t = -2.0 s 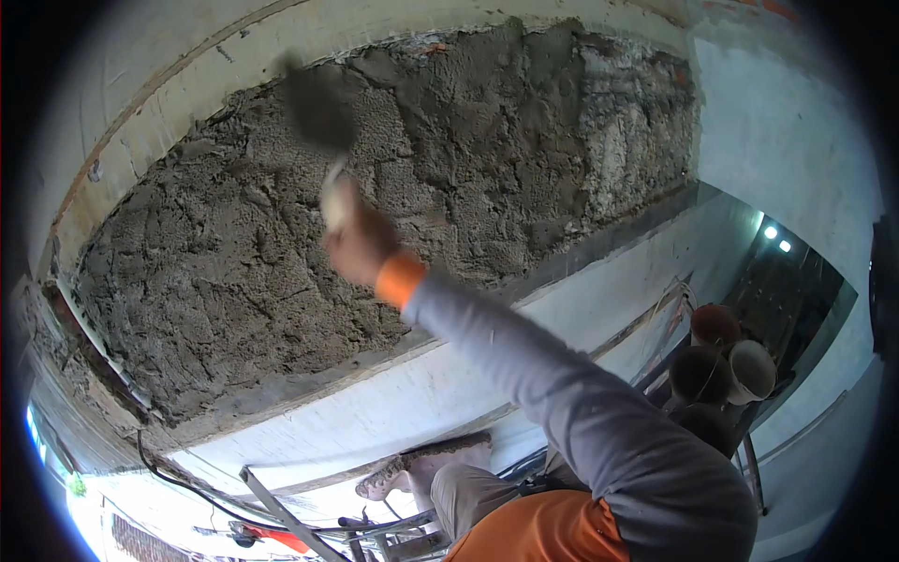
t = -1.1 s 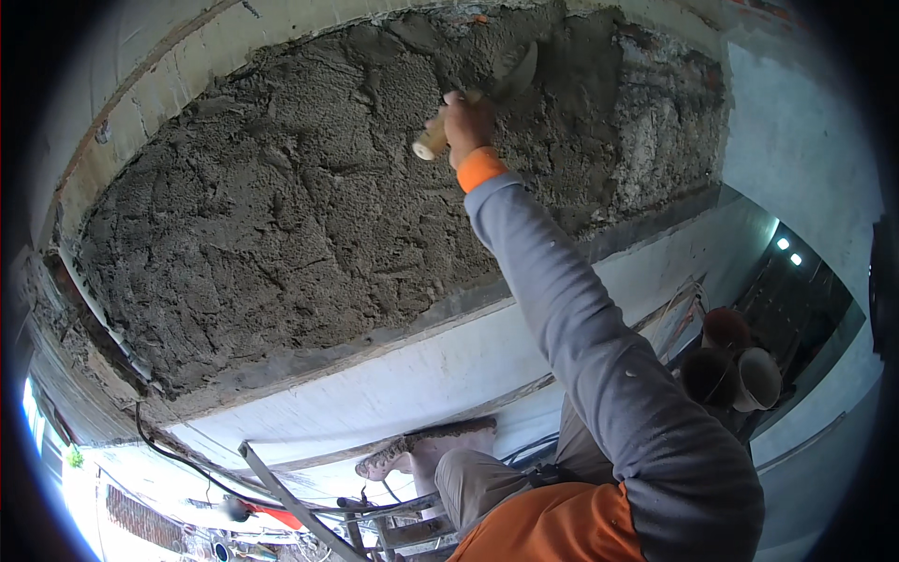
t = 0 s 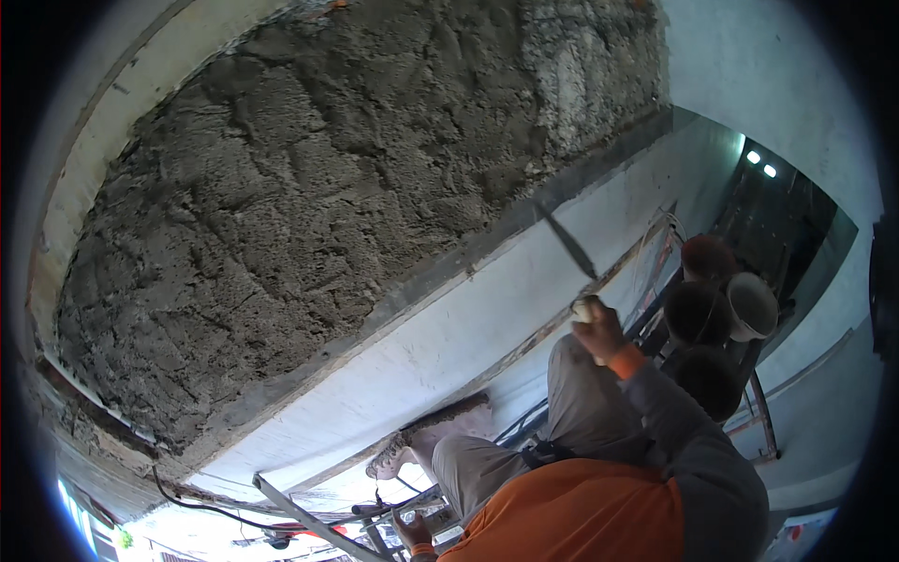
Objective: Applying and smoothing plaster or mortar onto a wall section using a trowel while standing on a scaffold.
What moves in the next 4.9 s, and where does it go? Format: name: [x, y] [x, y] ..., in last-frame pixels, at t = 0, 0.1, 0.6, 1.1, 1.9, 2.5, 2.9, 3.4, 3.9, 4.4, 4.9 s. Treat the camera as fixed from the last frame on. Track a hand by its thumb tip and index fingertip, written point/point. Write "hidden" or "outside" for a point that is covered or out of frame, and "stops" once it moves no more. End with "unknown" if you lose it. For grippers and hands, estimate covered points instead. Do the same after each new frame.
wooden-handled trowel: [579, 260] [651, 277] [717, 328] [703, 332] [778, 188] [538, 234] [480, 374] [485, 364] [505, 371] [524, 378] [542, 383]
black mortar bucket: [702, 382] [702, 382] [713, 372] [708, 376] [700, 319] [484, 378] [493, 436] [501, 440] [500, 443] [499, 434] [502, 427]
left hand: [418, 512]/[392, 505] [417, 501]/[391, 492] [417, 431]/[395, 417] [431, 433]/[404, 417] [474, 390]/[449, 373] [476, 392]/[487, 392] [475, 425]/[484, 433] [492, 422]/[487, 422] [475, 414]/[478, 414] [476, 415]/[479, 414] [469, 413]/[476, 417]
right hand: [579, 319]/[584, 300] [640, 330]/[649, 311] [697, 381]/[700, 371] [686, 379]/[692, 370] [770, 260]/[767, 249] [551, 318]/[551, 309] [501, 408]/[499, 405] [514, 393]/[515, 393] [544, 380]/[541, 376] [555, 405]/[553, 399] [563, 373]/[561, 370]

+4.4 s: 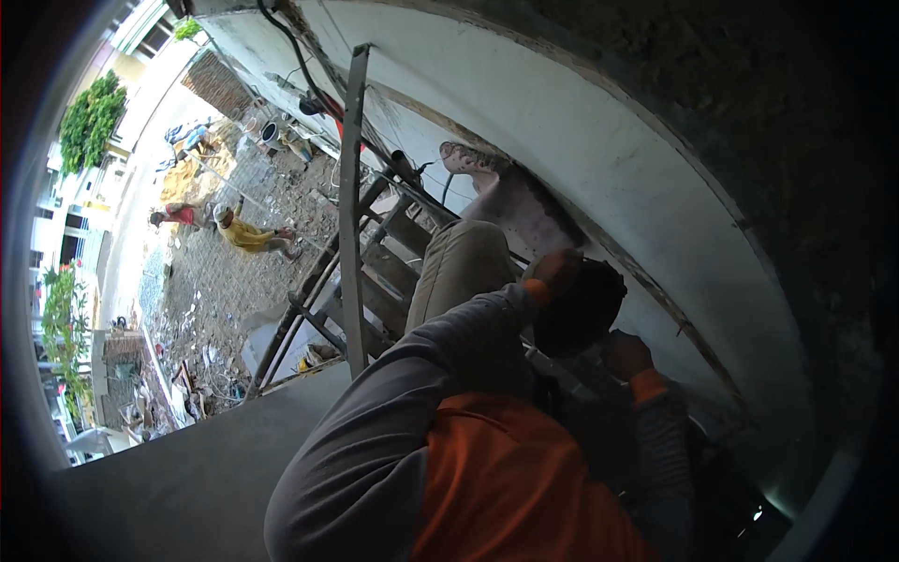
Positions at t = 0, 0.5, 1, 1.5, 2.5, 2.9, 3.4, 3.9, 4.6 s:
wooden-handled trowel: [631, 305] [624, 324] [627, 326] [630, 328] hidden hidden hidden hidden hidden
left hand: [577, 257]/[578, 258] [582, 251]/[577, 258] [576, 240]/[571, 248] [562, 237]/[561, 246] [566, 239]/[562, 242] stops
right hand: [604, 348]/[609, 342] [638, 348]/[641, 344] [595, 356]/[599, 348] [658, 360]/[662, 359] unknown

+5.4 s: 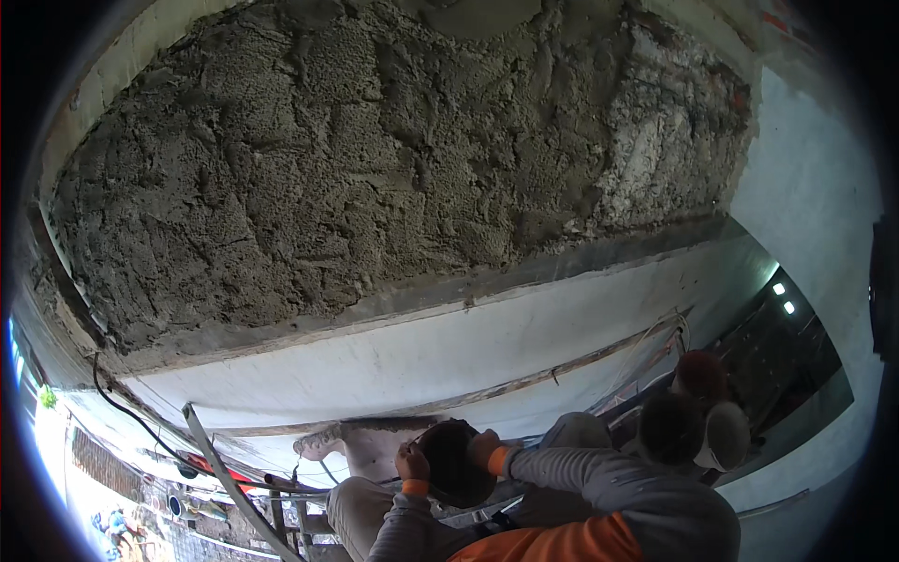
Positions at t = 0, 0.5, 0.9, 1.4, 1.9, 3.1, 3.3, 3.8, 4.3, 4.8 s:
wooden-handled trowel: [536, 329] [486, 443] [482, 445] [476, 446] [442, 341] [431, 149] [430, 119] [495, 79] [451, 193] [512, 123]
right hand: [477, 446]/[480, 446] [488, 451]/[494, 445] [483, 483]/[478, 475] [513, 444]/[514, 438] [485, 311]/[475, 307] [472, 138]/[479, 125] [497, 108]/[503, 94] [529, 117]/[538, 114] [496, 180]/[501, 167] [557, 117]/[560, 99]

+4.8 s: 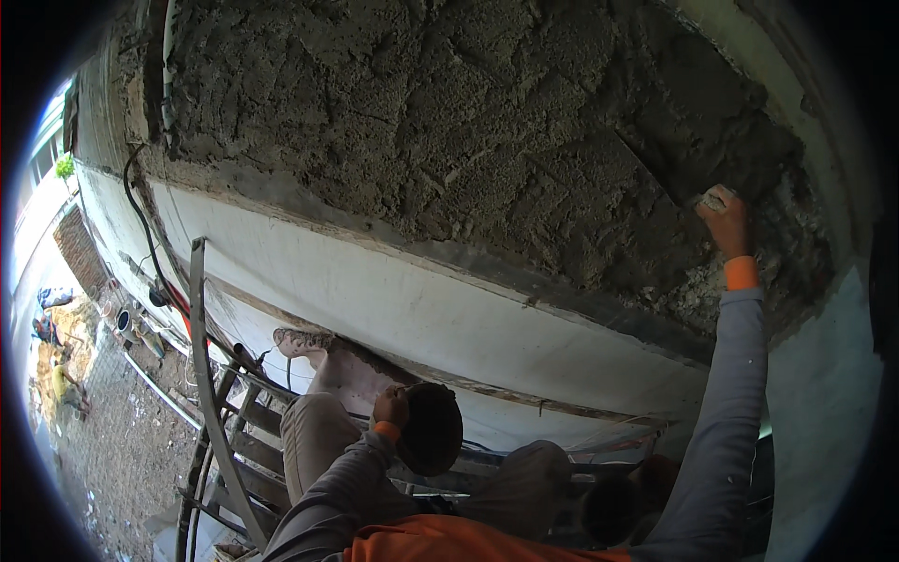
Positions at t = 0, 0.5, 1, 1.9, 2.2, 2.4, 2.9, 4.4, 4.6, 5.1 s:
wooden-handled trowel: [666, 183] [704, 161] [598, 178] [668, 174] [620, 204] [629, 254] [431, 436] hidden hidden [447, 429]
right hand: [703, 203]/[711, 191] [704, 188]/[703, 184] [636, 197]/[649, 197] [686, 206]/[697, 198] [627, 242]/[635, 241] [635, 287]/[646, 285] [452, 450]/[453, 443] [442, 463]/[437, 453] [445, 460]/[442, 455] [476, 453]/[478, 450]

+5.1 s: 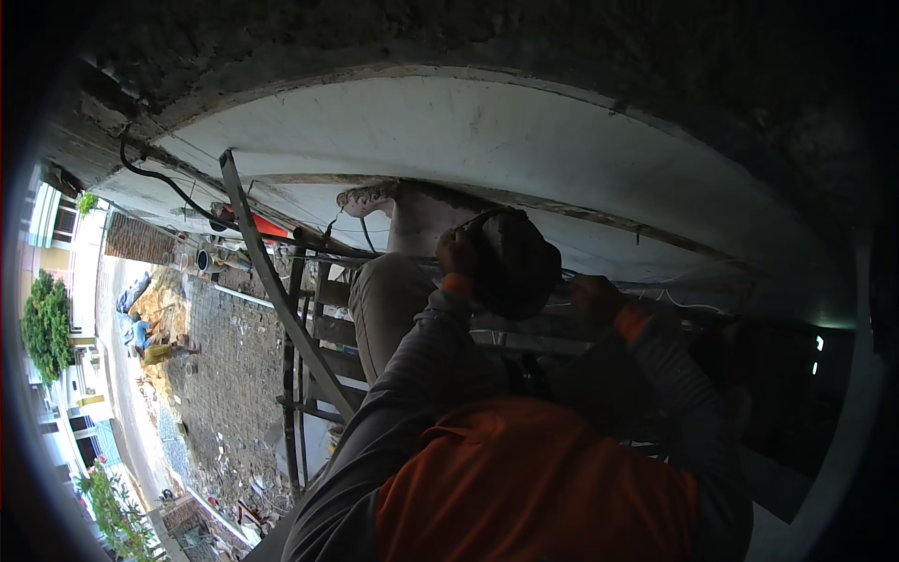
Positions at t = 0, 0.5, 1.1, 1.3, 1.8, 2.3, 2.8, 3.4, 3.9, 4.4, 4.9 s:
wooden-handled trowel: [534, 270] [645, 223] [824, 259] [758, 89] [752, 154] [788, 64] [826, 179] [800, 120] hidden [729, 141] [673, 68]
right hand: [568, 298]/[571, 294] [656, 283]/[640, 253] [785, 177]/[803, 208] [699, 86]/[732, 91] [719, 115]/[726, 127] [776, 57]/[770, 53] [794, 127]/[807, 138] [759, 72]/[757, 76] [852, 162]/[855, 164] [666, 139]/[679, 137] [598, 23]/[611, 31]

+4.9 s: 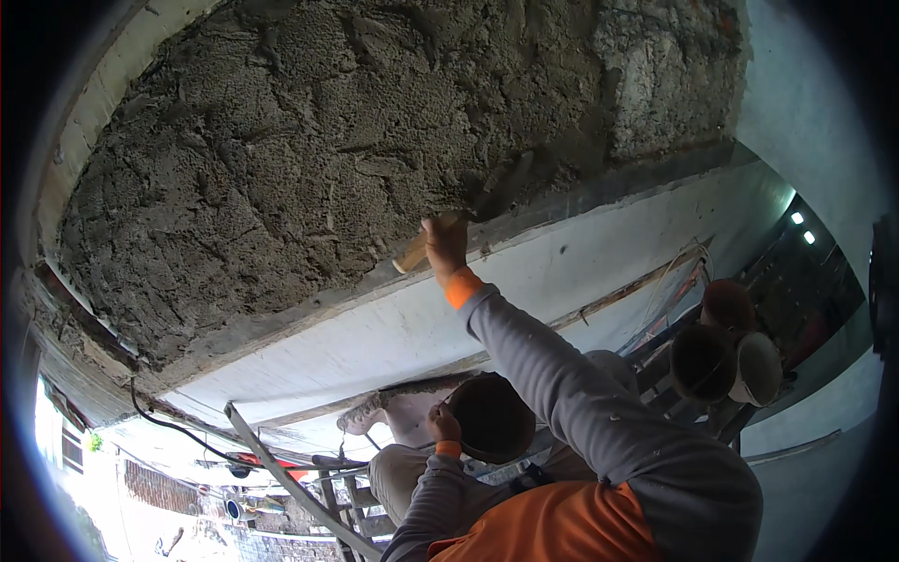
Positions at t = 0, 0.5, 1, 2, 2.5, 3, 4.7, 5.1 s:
wooden-handled trowel: [489, 201] [581, 126] [499, 291] [509, 426] [515, 403] [507, 424] [650, 191] [649, 78]
left hand: [440, 399]/[447, 405] [436, 398]/[443, 404] [438, 397]/[444, 402] [459, 387]/[463, 396] [458, 388]/[461, 396] [444, 392]/[451, 402] [437, 393]/[443, 395] [439, 393]/[444, 397]
right hand: [427, 212]/[439, 210] [510, 167]/[518, 147] [517, 347]/[517, 330] [528, 424]/[528, 420] [523, 403]/[526, 401] [528, 428]/[526, 424] [641, 242]/[630, 210] [593, 103]/[621, 91]

